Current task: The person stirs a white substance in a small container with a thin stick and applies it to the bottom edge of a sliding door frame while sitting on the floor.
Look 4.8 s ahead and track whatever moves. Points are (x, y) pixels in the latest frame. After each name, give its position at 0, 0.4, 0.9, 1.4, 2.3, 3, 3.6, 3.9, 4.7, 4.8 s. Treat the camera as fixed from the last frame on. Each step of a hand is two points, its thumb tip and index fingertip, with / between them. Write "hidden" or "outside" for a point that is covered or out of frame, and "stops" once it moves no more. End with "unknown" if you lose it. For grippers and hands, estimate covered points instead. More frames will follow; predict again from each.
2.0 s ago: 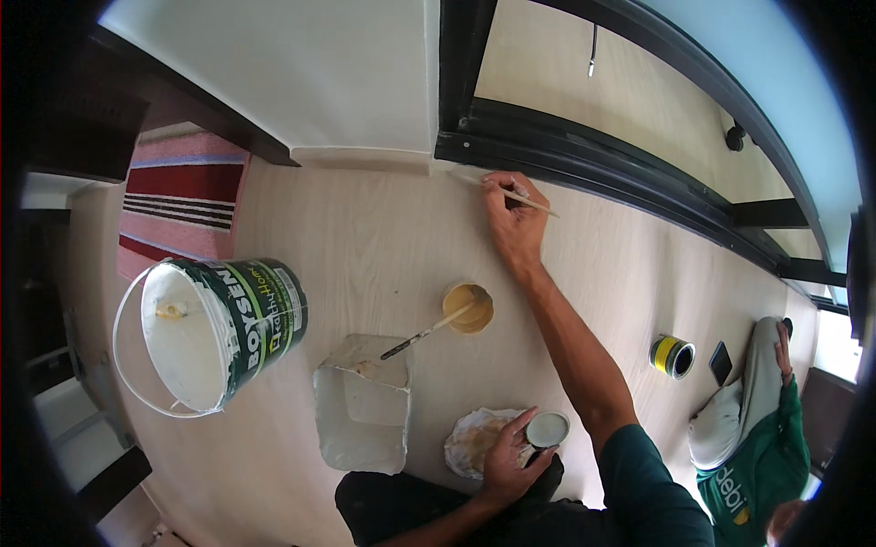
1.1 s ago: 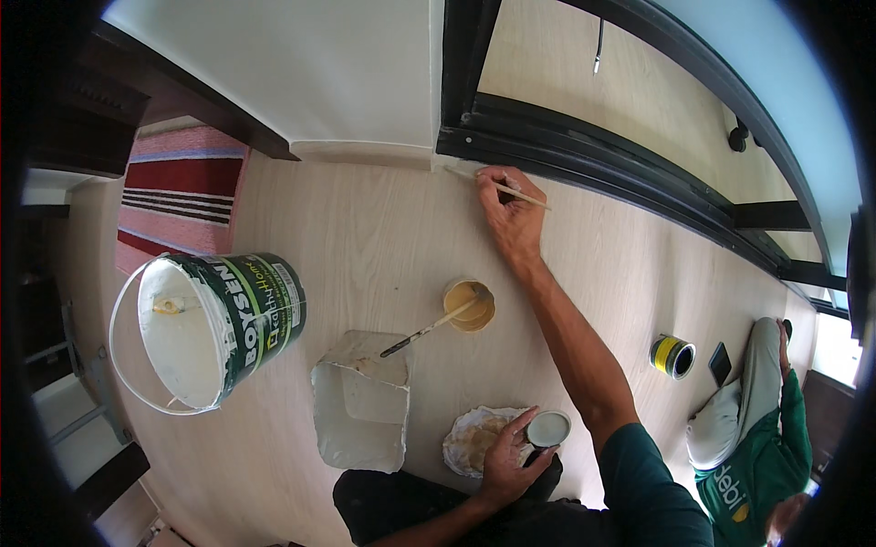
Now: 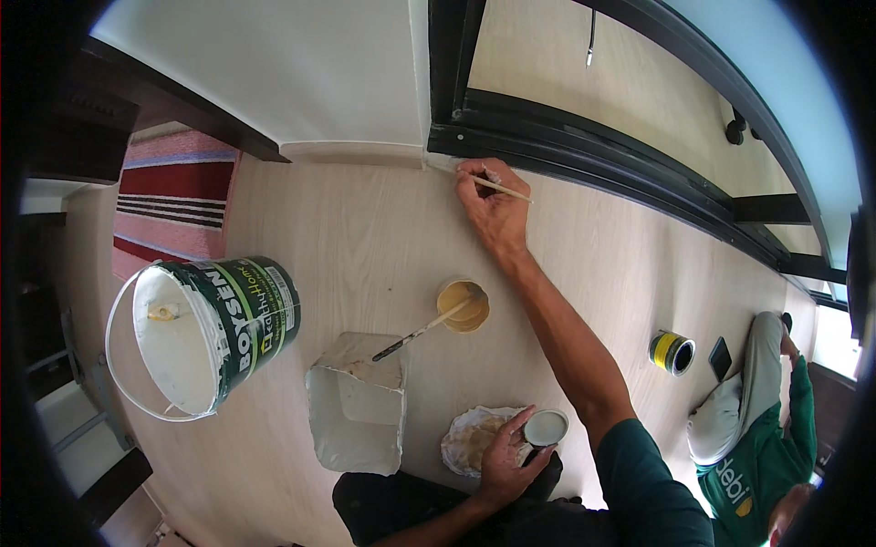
thin wooden stick brush with white tip: (480, 182) (478, 181) (478, 182) (475, 182) (482, 185) (489, 179) (486, 180) (524, 194) (594, 354) (599, 380)
small round container of white paint: (543, 431) (543, 431) (544, 433) hidden hidden hidden (547, 434) (537, 431) (537, 448) (555, 460)
right hand: (462, 171)/(462, 171) (462, 174)/(461, 171) (461, 177)/(461, 174) (459, 180)/(460, 176) (463, 182)/(464, 179) (465, 167)/(462, 171) (466, 166)/(461, 170) (518, 181)/(505, 183) (606, 350)/(599, 354) (613, 377)/(606, 378)

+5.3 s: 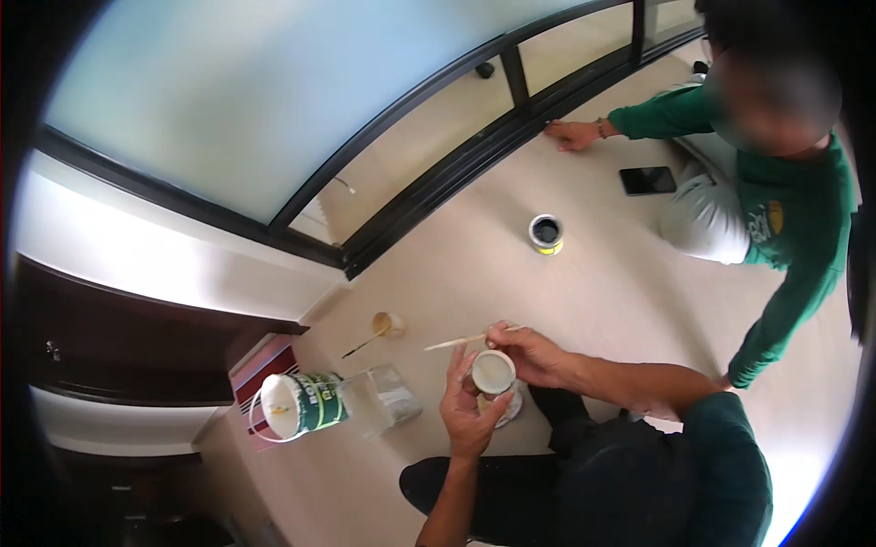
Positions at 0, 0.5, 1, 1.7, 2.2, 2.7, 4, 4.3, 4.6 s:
thin wooden stick brush with white tip: (474, 338) (437, 384) (418, 420) (433, 366) (474, 363) (462, 358) (474, 357) (452, 338) (432, 321)
small round container of white paint: (493, 373) (462, 399) (438, 431) (460, 373) (501, 364) (483, 354) (495, 355) (492, 356) (437, 321)
left hand: (510, 394)/(473, 352) (482, 417)/(440, 383) (457, 441)/(417, 421) (479, 387)/(439, 364) (515, 377)/(483, 354) (497, 362)/(465, 344) (508, 363)/(477, 343) (504, 363)/(472, 342) (455, 333)/(419, 316)
right hand: (492, 332)/(489, 336) (488, 403)/(487, 401) (511, 410)/(523, 404) (503, 343)/(512, 341) (401, 293)/(385, 285) (376, 293)/(364, 284) (387, 292)/(380, 291) (409, 282)/(414, 283) (454, 283)/(451, 291)

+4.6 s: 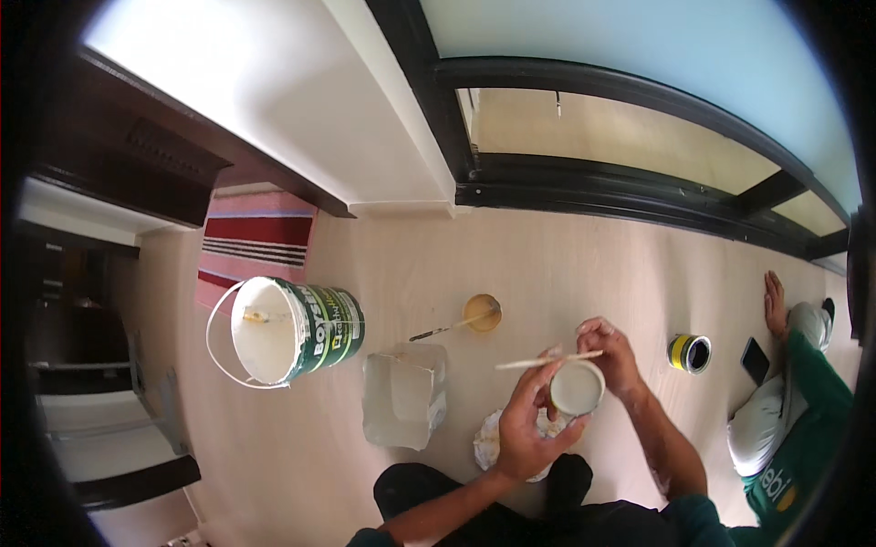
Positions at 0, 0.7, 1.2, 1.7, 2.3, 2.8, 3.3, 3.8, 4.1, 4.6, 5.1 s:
thin wooden stick brush with white tip: (550, 361) (534, 184) (510, 166) (497, 166) (495, 169) (495, 170) (498, 169) (497, 169) (496, 171) (649, 277) hidden
small round container of white paint: (576, 388) (586, 386) (580, 384) (581, 388) (584, 391) (582, 390) (583, 391) (581, 390) (578, 392) (557, 393) (565, 416)
left hand: (585, 418)/(557, 362) (590, 411)/(579, 360) (583, 409)/(571, 359) (584, 413)/(573, 362) (585, 415)/(575, 365) (584, 417)/(573, 364) (584, 418)/(574, 365) (584, 417)/(572, 364) (580, 418)/(569, 366) (564, 407)/(546, 372) (573, 431)/(552, 394)
right hand: (595, 330)/(580, 330) (533, 186)/(525, 181) (499, 174)/(498, 176) (482, 178)/(490, 180) (480, 182)/(488, 184) (482, 183)/(489, 183) (483, 181)/(489, 180) (482, 182)/(488, 182) (481, 181)/(488, 182) (612, 280)/(616, 271) unknown

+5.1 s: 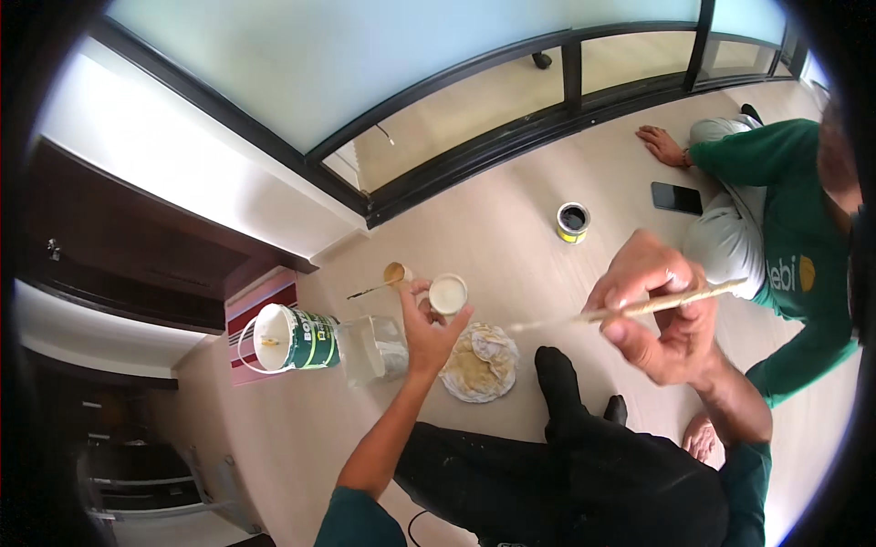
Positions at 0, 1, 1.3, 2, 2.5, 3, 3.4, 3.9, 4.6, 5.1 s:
thin wooden stick brush with white tip: (630, 309) (522, 369) (542, 350) (578, 312) (583, 316) (524, 351) (503, 279) (506, 265) (609, 334) (568, 350)
small round container of white paint: (446, 295) (388, 397) (399, 377) (462, 363) (464, 368) (444, 369) (449, 363) (463, 352) (465, 344) (457, 359)
left hand: (463, 307)/(424, 282) (408, 406)/(372, 389) (425, 385)/(387, 364) (485, 370)/(445, 352) (489, 378)/(448, 355) (470, 375)/(424, 360) (471, 368)/(432, 355) (481, 360)/(446, 343) (486, 352)/(450, 336) (480, 365)/(442, 348)
right hand: (600, 324)/(607, 307) (526, 391)/(508, 385) (568, 377)/(550, 378) (610, 323)/(595, 329) (610, 324)/(595, 330) (562, 364)/(538, 363) (500, 298)/(501, 285) (502, 284)/(503, 270) (628, 356)/(611, 355) (598, 354)/(583, 364)

